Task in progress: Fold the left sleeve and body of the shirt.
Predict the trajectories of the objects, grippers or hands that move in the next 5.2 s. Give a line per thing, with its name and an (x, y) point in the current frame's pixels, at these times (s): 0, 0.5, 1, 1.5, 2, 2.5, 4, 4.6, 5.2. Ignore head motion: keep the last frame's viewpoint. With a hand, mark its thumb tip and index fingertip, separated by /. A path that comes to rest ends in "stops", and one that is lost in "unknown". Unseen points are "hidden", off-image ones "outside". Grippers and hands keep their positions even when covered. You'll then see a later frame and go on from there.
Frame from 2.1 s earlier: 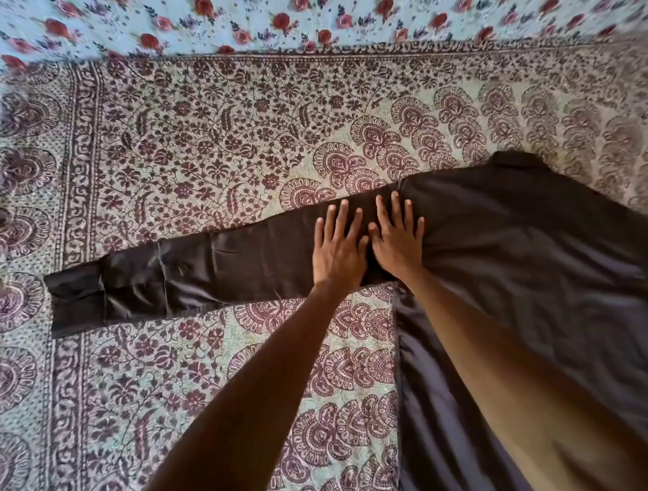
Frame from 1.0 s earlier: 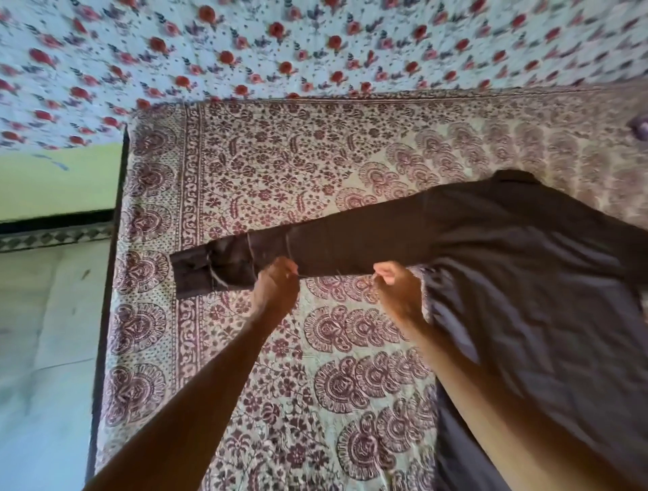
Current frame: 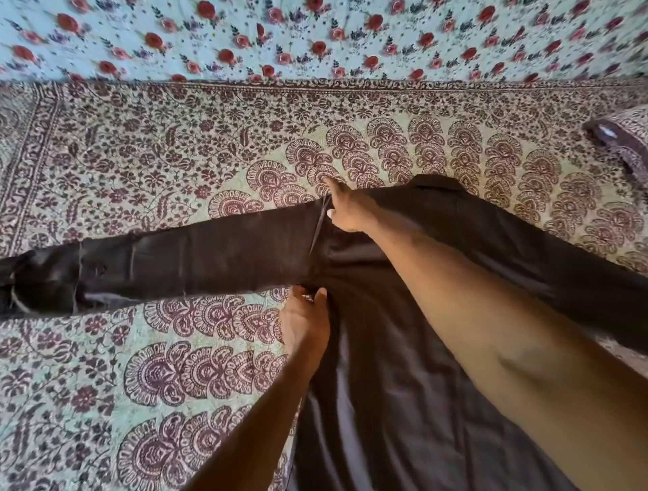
dark brown long-sleeved shirt: (405, 344) (473, 336) (483, 348) (476, 380) (507, 419) (527, 488) (523, 469) (522, 409) (525, 395)
left hand: (319, 288)/(313, 294) (381, 304)/(378, 322) (428, 326)/(417, 322) (392, 378)/(400, 381) outside/(362, 483) outside (345, 451)/(353, 452) (405, 324)/(414, 306) (426, 319)/(419, 310)
right hand: (335, 208)/(327, 174) (403, 194)/(397, 193) (443, 212)/(430, 208) (438, 268)/(447, 258) (388, 467)/outside outside (420, 456)/(419, 448) (431, 386)/(430, 387) (442, 383)/(444, 392)

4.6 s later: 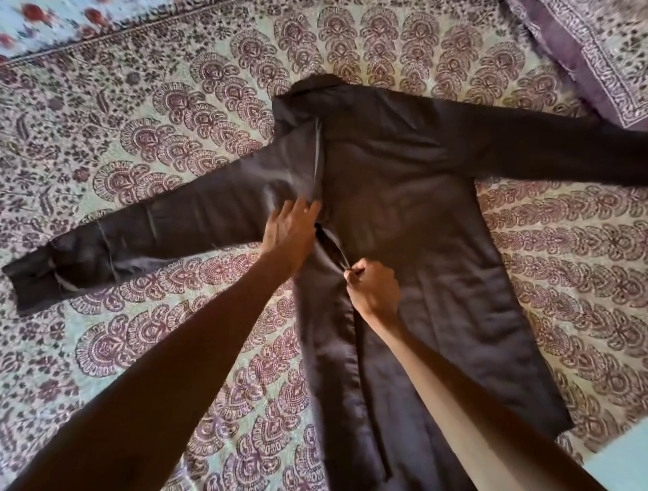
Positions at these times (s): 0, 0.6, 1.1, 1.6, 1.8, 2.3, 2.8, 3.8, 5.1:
dark brown long-sleeved shirt: (415, 258) (417, 246) (408, 253) (364, 261) (358, 281) (334, 287) (411, 293) (423, 297) (409, 239)
left hand: (311, 227)/(315, 209) (328, 217)/(321, 211) (213, 243)/(220, 232) (102, 254)/(88, 234) (122, 280)/(121, 281) (248, 341)/(268, 324) (345, 391)/(359, 382) (328, 334)/(317, 338) (274, 131)/(283, 122)
right hand: (348, 270)/(350, 272) (356, 265)/(363, 272) (304, 261)/(304, 269) (160, 254)/(161, 264) (165, 265)/(167, 268) (323, 239)/(319, 236) (358, 363)/(363, 369) (370, 360)/(380, 371) (370, 185)/(370, 196)

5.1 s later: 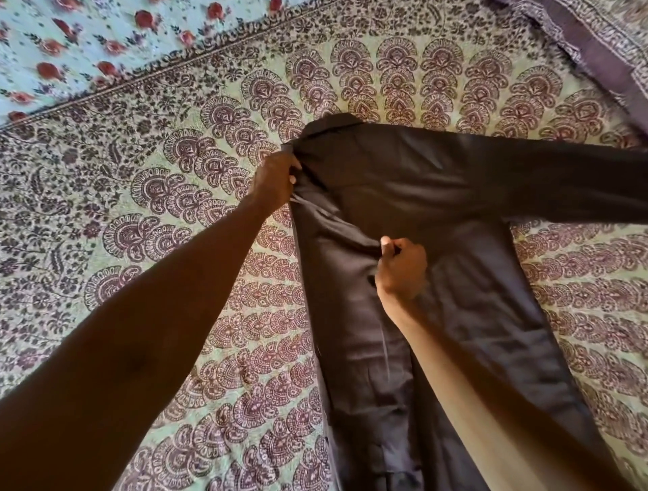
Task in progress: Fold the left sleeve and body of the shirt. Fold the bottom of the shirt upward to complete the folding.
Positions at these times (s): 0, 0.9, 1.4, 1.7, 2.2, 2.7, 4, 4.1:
dark brown long-sleeved shirt: (435, 289) (429, 278) (417, 277) (421, 286) (428, 307) stops
left hand: (286, 178)/(295, 168) (272, 154)/(267, 139) (293, 168)/(280, 175) (280, 178)/(262, 176) (342, 390)/(333, 359) outside/(364, 468) (487, 210)/(481, 200) (486, 193)/(482, 181)
right hand: (392, 236)/(391, 246) (368, 221)/(376, 231) (316, 266)/(323, 231) (328, 291)/(339, 252) (366, 444)/(379, 392) outside (545, 262)/(547, 256) (531, 246)/(536, 241)

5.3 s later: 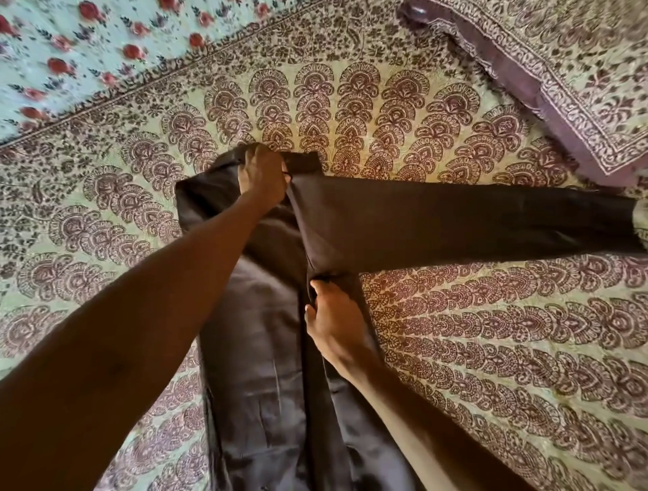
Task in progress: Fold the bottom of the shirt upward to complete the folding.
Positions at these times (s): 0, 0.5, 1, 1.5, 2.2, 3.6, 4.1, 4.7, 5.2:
dark brown long-sleeved shirt: (289, 324) (291, 332) (293, 368) (302, 396) (287, 354) (301, 383) (296, 379) (299, 372) (298, 416)
left hand: (285, 176)/(279, 165) (309, 232)/(282, 208) (311, 300)/(301, 303) (303, 354)/(297, 356) (385, 299)/(387, 289) (272, 317)/(276, 335) (269, 344)/(273, 355) (307, 417)/(299, 429) outside
right hand: (305, 302)/(309, 278) (309, 369)/(318, 345) (329, 429)/(344, 413) outside (517, 316)/(530, 298) outside outside/(411, 472) outside outside

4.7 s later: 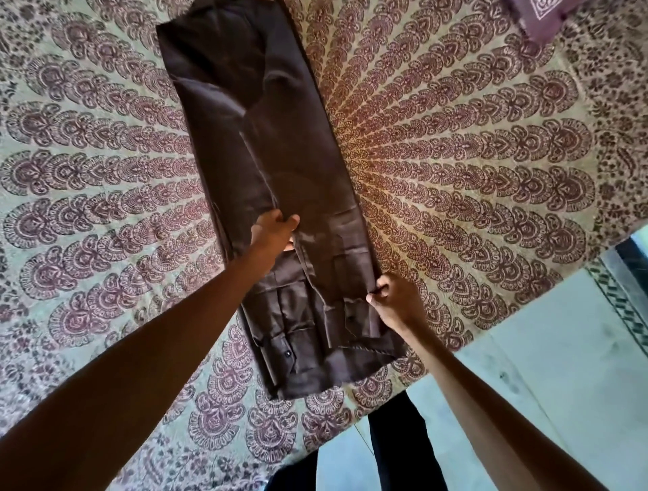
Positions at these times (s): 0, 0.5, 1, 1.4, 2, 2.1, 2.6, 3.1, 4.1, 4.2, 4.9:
dark brown long-sleeved shirt: (289, 187) (291, 207) (292, 211) (288, 206) (277, 165) (278, 162) (276, 163) (277, 168) (289, 191) stops
left hand: (297, 218)/(291, 225) (315, 289)/(307, 295) (317, 302)/(312, 318) (262, 159)/(260, 160) (267, 89)/(257, 94) (266, 94)/(262, 97) (251, 95)/(245, 101) (249, 100)/(243, 105) (223, 97)/(200, 78) (239, 117)/(219, 92) (231, 341)/(257, 320)
right hand: (369, 297)/(374, 292) (380, 317)/(383, 309) (382, 314)/(389, 303) (337, 170)/(339, 168) (300, 66)/(283, 27) (298, 45)/(273, 17) (279, 15)/(269, 9) (280, 17)/(273, 10) (250, 94)/(269, 70) (253, 90)/(272, 65) (393, 291)/(368, 284)

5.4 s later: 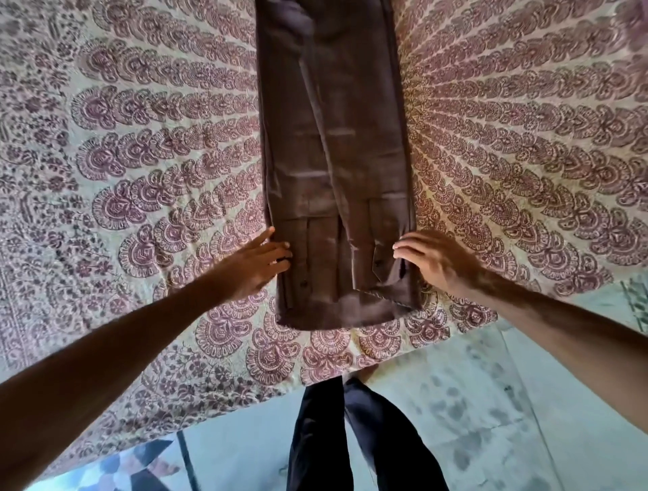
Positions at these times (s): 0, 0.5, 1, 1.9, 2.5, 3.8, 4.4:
dark brown long-sleeved shirt: (336, 147) (333, 93) (330, 77) (326, 58) (325, 42) outside outside
left hand: (260, 283)/(286, 263) (272, 127)/(280, 135) (262, 116)/(261, 123) (259, 92)/(263, 107) (307, 101)/(294, 74) (254, 2)/(258, 25) outside/(252, 15)
right hand: (419, 260)/(398, 249) (399, 101)/(393, 121) (410, 103)/(405, 107) (399, 82)/(405, 82) (353, 98)/(356, 72) outside/(390, 2) outside

